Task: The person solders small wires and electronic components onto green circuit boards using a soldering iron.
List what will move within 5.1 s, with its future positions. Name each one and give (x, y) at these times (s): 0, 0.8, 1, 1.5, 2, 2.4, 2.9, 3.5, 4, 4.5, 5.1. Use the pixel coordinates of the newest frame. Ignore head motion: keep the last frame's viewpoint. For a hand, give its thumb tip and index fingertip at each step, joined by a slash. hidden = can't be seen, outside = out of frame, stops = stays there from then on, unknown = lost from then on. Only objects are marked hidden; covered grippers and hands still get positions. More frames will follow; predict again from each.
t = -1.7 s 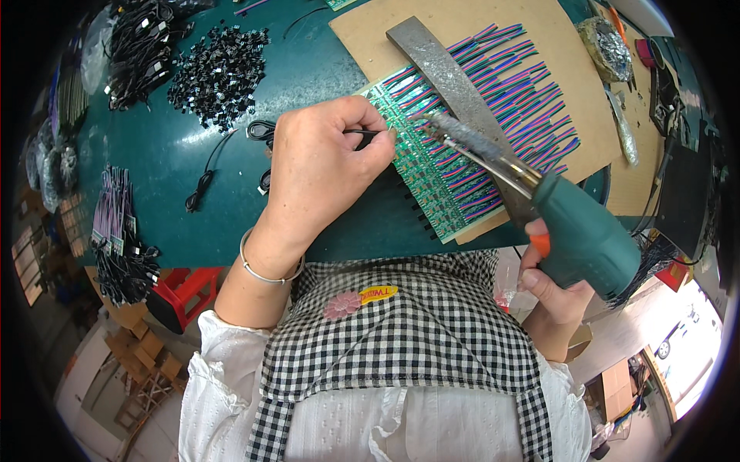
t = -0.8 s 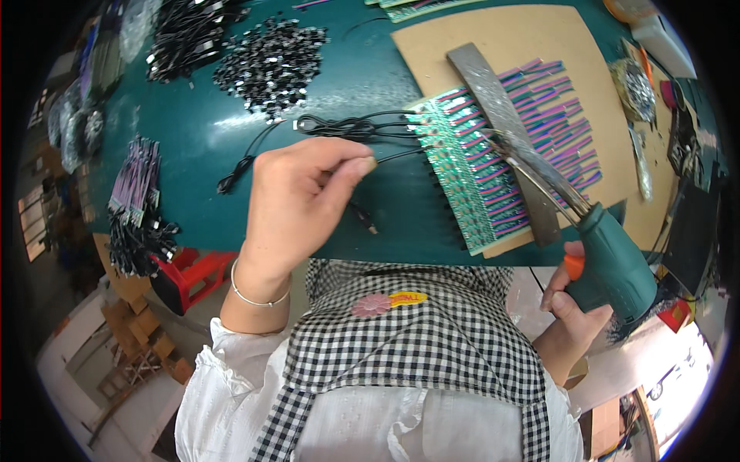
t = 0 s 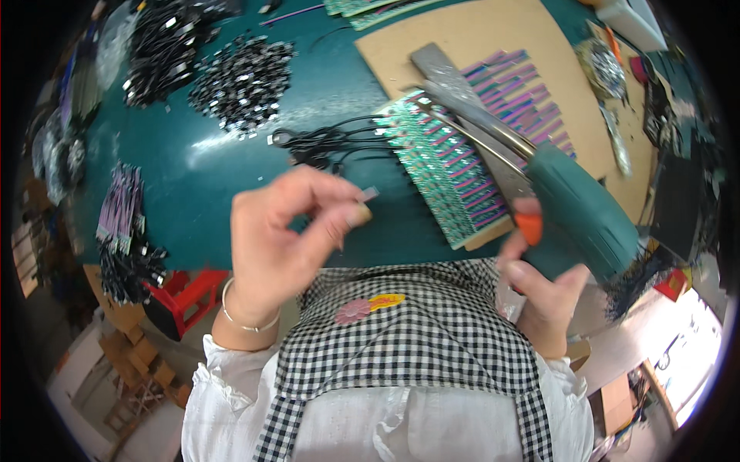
green soldering gun: (557, 191) (536, 159) (540, 156) (579, 187) (566, 227) (548, 229) (542, 226) (558, 224) (561, 231) (547, 234) (571, 228)
black USB cable: (347, 208) (446, 243) (448, 241) (385, 186) (379, 159) (379, 156) (384, 158) (387, 156) (383, 164) stops
left hand: (354, 207)/(354, 201) (449, 246)/(450, 242) (450, 243)/(450, 236) (417, 180)/(415, 178) (401, 151)/(394, 154) (402, 152)/(396, 153) (400, 153)/(396, 156) (400, 152)/(398, 156) (404, 158)/(397, 157) stops
right hand: (512, 259)/(535, 194) (470, 244)/(501, 173) (472, 236)/(503, 167) (487, 249)/(527, 181) (524, 293)/(550, 229) (517, 293)/(531, 240) (514, 285)/(528, 245) (521, 293)/(547, 228) (524, 296)/(549, 237) (519, 294)/(536, 246) (537, 291)/(556, 229)

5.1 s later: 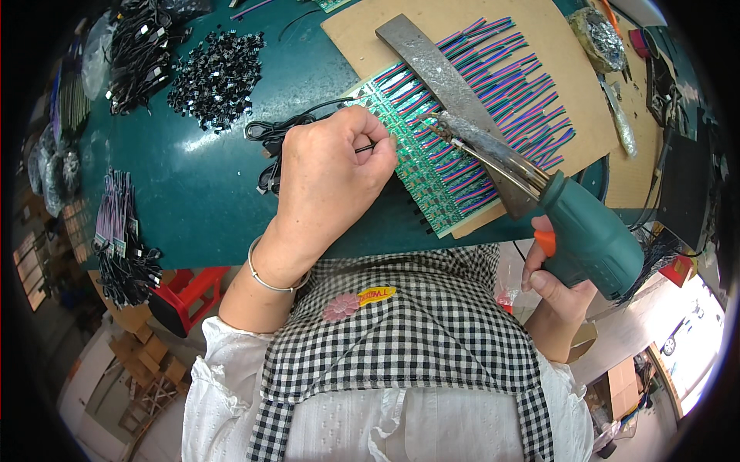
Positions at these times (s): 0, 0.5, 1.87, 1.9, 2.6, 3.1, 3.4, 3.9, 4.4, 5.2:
green soldering gun: (570, 211) (589, 207) (599, 199) (598, 199) (624, 237) (548, 170) (546, 170) (582, 149) (604, 171) (554, 148)
black USB cable: (364, 148) (337, 164) (303, 198) stops
bunch of black USB cables: hidden hidden (67, 154) (61, 169) (204, 188) stops
black USB cable: hidden hidden hidden hidden (99, 240) (359, 233) (408, 232) (424, 239) (420, 233) (387, 220)
left hand: (385, 141)/(376, 142) (355, 157)/(351, 150) (88, 127)/(72, 133) (77, 140)/(62, 148) (118, 231)/(107, 229) (363, 243)/(381, 221) (402, 237)/(413, 220) (425, 238)/(423, 236) (449, 234)/(439, 227) (422, 213)/(425, 205)
right hand: (532, 281)/(553, 212) (546, 270)/(563, 203) (548, 265)/(570, 201) (547, 265)/(569, 201) (555, 289)/(591, 226) (425, 268)/(488, 171) (431, 244)/(483, 177) (460, 233)/(508, 151) (472, 214)/(536, 156) (455, 211)/(500, 148)

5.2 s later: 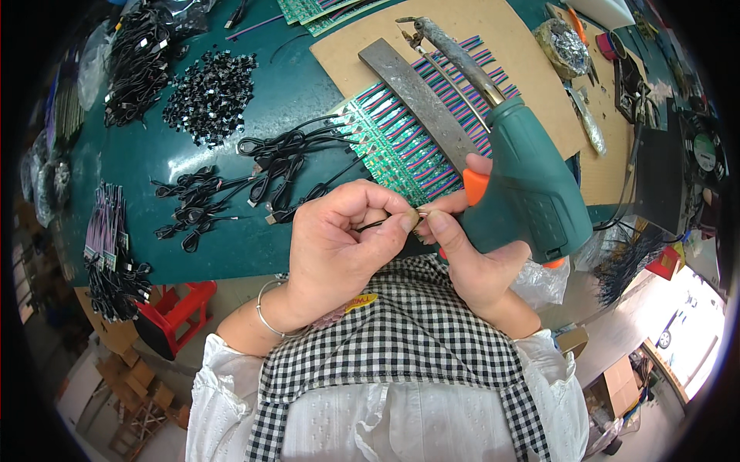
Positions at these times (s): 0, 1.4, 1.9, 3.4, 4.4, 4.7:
green soldering gun: (520, 150) (553, 165) (536, 231) (538, 221) (545, 228) (545, 231)
black USB cable: (372, 225) (349, 175) (352, 173) (364, 177) (352, 173) (351, 177)
left hand: (404, 218)/(406, 210) (373, 162)/(366, 166) (370, 159)/(361, 165) (374, 161)/(366, 169) (372, 165)/(365, 162) (373, 168)/(365, 166)
right hand: (433, 214)/(472, 155) (475, 228)/(507, 167) (493, 296)/(510, 237) (499, 289)/(511, 229) (506, 291)/(520, 232) (505, 296)/(517, 236)

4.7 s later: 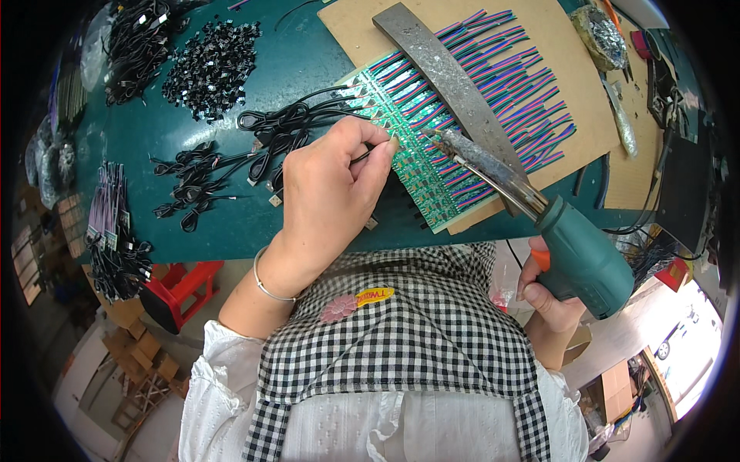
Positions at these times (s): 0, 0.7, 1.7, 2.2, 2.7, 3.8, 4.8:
green soldering gun: (569, 233) (558, 237) (550, 233) (545, 233) (568, 228) (583, 213) (546, 156)
black USB cable: (361, 156) (360, 145) (362, 148) (360, 143) (361, 142) (313, 168) (313, 168)
black USB cable: hidden hidden hidden hidden hidden (162, 217) (434, 245)
left hand: (386, 147)/(376, 145) (387, 138)/(374, 141) (385, 144)/(373, 147) (385, 139)/(371, 149) (386, 139)/(372, 149) (221, 196)/(217, 188) (428, 248)/(433, 252)
right hand: (520, 299)/(539, 235) (516, 296)/(539, 239) (510, 286)/(531, 233) (506, 285)/(521, 254) (521, 288)/(537, 226) (537, 278)/(556, 210) (456, 248)/(503, 168)

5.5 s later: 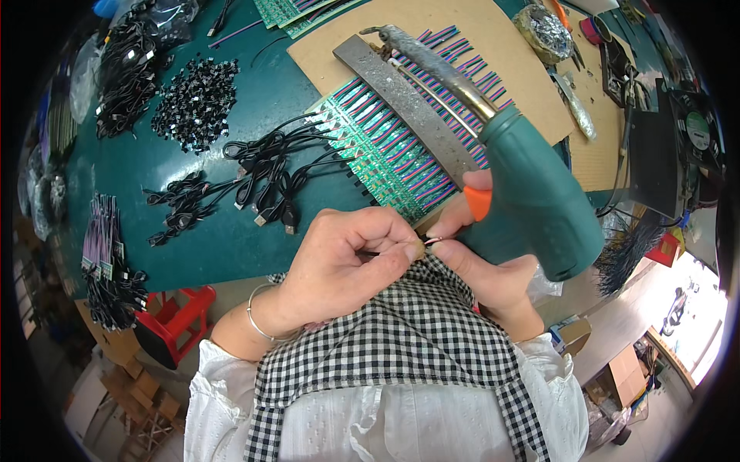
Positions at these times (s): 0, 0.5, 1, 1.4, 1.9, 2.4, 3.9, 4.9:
green soldering gun: (520, 158) (542, 149) (507, 156) (547, 207) (520, 226) (509, 223) (541, 212) (551, 213)
black USB cable: (387, 248) (390, 244) (349, 216) (338, 179) (338, 172) (339, 172) (352, 161) (350, 175)
left hand: (412, 251)/(411, 253) (429, 238)/(427, 239) (380, 204)/(376, 209) (357, 170)/(350, 176) (355, 165)/(346, 172) (355, 163)/(346, 172) (368, 167)/(359, 161) (360, 175)/(359, 169)
right hand: (435, 247)/(471, 168) (450, 223)/(492, 156) (427, 233)/(465, 166) (504, 270)/(516, 207) (486, 287)/(501, 234) (481, 280)/(497, 230) (503, 276)/(509, 219) (513, 275)/(521, 219)

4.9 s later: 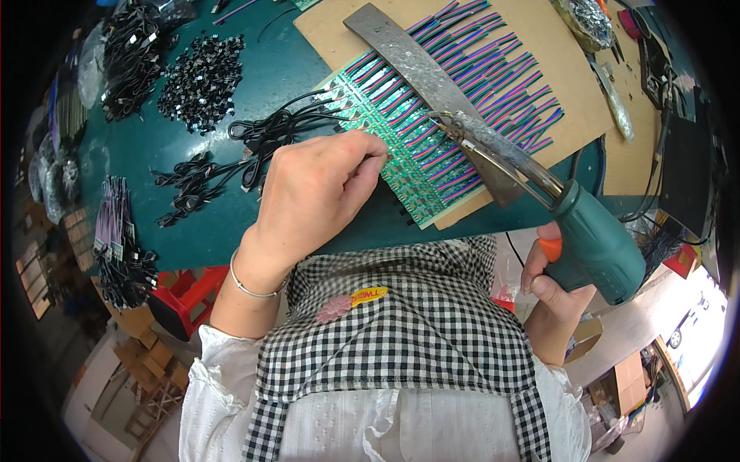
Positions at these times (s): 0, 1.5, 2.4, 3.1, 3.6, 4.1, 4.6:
green soldering gun: (583, 219) (545, 231) (576, 221) (578, 222) (586, 213) stops
black USB cable: (364, 159) (351, 155) (354, 156) (379, 154) (365, 157) (368, 162) (340, 172)
left hand: (376, 159)/(375, 152) (375, 149)/(366, 157) (375, 152)/(364, 158) (377, 155)/(378, 136) (388, 149)/(382, 145) (387, 159)/(381, 156) (372, 157)/(366, 150)
right hand: (534, 284)/(550, 221) (505, 286)/(525, 239) (528, 290)/(540, 218) (528, 289)/(542, 217) (539, 277)/(552, 208) (534, 276)/(551, 207) (531, 278)/(546, 209)

